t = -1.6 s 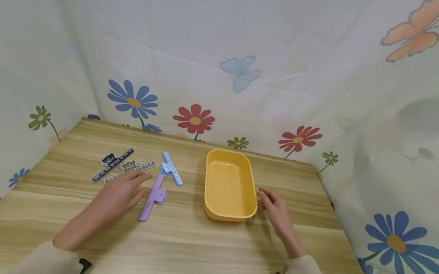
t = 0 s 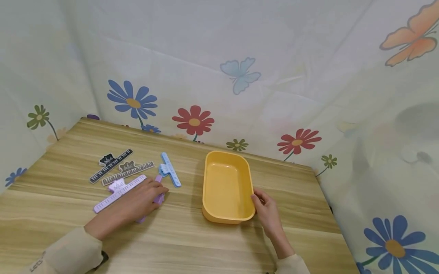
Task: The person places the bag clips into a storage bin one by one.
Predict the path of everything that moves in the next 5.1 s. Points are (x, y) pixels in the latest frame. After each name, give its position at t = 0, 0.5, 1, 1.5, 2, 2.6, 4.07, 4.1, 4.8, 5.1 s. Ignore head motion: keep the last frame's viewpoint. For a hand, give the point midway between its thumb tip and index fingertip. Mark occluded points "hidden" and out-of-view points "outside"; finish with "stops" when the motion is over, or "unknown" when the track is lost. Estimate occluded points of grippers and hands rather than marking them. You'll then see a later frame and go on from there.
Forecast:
plain purple bag clip: (152, 199) (153, 199) (157, 188) (161, 176) (162, 164) (168, 158) (205, 172) (206, 173) (219, 179) (217, 180)
left hand: (162, 195) (161, 192) (161, 179) (164, 165) (165, 151) (171, 145) (208, 161) (209, 161) (221, 170) (221, 172)

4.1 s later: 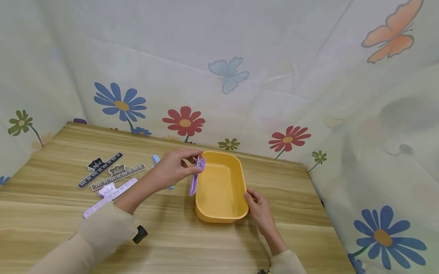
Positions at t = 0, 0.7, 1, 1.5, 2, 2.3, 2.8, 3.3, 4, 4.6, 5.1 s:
plain purple bag clip: (197, 173) (210, 179) (209, 180) (207, 184) (205, 185) (204, 188) stops
left hand: (200, 161) (212, 170) (213, 172) (209, 173) (208, 176) (207, 177) (207, 176) (204, 174) (187, 170) (165, 166) (146, 166)

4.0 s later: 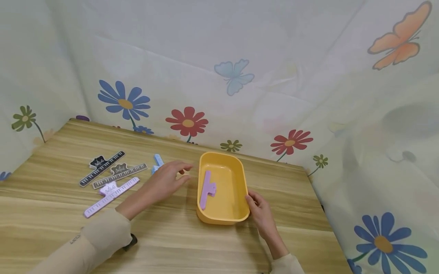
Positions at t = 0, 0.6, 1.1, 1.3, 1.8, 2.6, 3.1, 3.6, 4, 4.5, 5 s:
left hand: (189, 171) (167, 166) (148, 165) (138, 166) (119, 169) (113, 177) (114, 180) (113, 184) (112, 185) (113, 188) (119, 191)

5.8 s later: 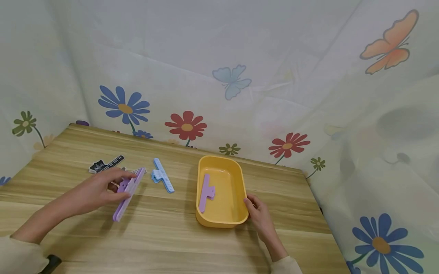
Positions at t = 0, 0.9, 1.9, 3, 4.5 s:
lavender piano-pattern bag clip: (129, 193) (138, 182) (163, 179) (191, 184) (212, 188)
left hand: (132, 184) (141, 173) (167, 172) (195, 176) (214, 182)

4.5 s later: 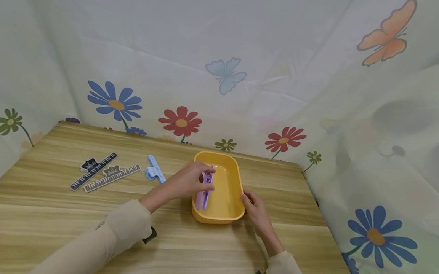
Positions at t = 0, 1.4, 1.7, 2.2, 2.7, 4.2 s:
left hand: (210, 179) (209, 183) (207, 182) (205, 180) (200, 177) (159, 167)

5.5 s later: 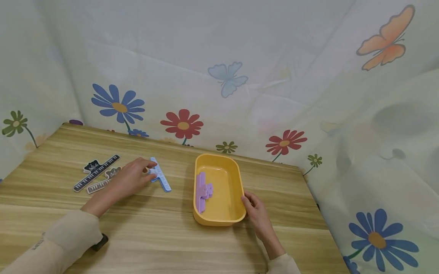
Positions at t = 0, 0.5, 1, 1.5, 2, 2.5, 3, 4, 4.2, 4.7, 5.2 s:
light blue bag clip: (160, 174) (160, 174) (160, 174) (160, 174) (160, 174) (159, 174) (154, 173) (149, 157) (148, 153) (149, 153) (157, 157)
left hand: (154, 169) (154, 170) (153, 171) (153, 171) (153, 172) (155, 170) (153, 167) (148, 150) (147, 147) (150, 145) (159, 149)

